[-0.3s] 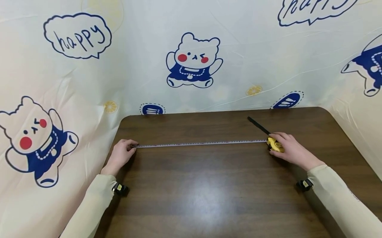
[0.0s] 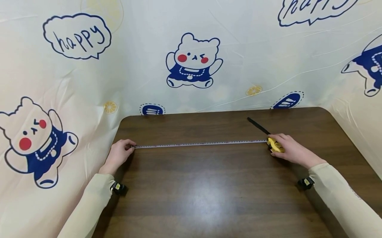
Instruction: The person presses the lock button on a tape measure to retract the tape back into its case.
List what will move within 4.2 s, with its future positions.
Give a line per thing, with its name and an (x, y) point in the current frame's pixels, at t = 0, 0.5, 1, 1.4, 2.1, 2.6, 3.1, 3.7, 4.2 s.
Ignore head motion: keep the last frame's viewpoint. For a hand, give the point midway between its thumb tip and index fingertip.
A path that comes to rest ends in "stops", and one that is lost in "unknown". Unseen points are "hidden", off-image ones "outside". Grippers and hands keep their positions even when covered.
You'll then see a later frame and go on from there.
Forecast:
yellow tape measure: (275, 145) (277, 146) (281, 145) (285, 143) (284, 143) (279, 145) (275, 146) (271, 147) (268, 147)
left hand: (128, 147) (129, 148) (129, 145) (128, 144) (131, 146) (135, 147) (140, 146) (147, 145) (154, 143)
right hand: (264, 145) (266, 149) (271, 150) (274, 149) (274, 151) (267, 144) (265, 145) (261, 147) (257, 146)

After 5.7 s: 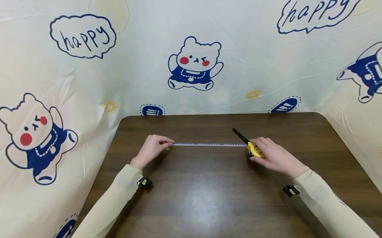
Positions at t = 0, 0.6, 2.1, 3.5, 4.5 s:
yellow tape measure: (256, 151) (251, 151) (241, 153) (231, 156) (227, 158)
left hand: (167, 144) (174, 145) (189, 147) (205, 151) (214, 152)
right hand: (245, 150) (241, 150) (230, 152) (220, 155) (216, 159)

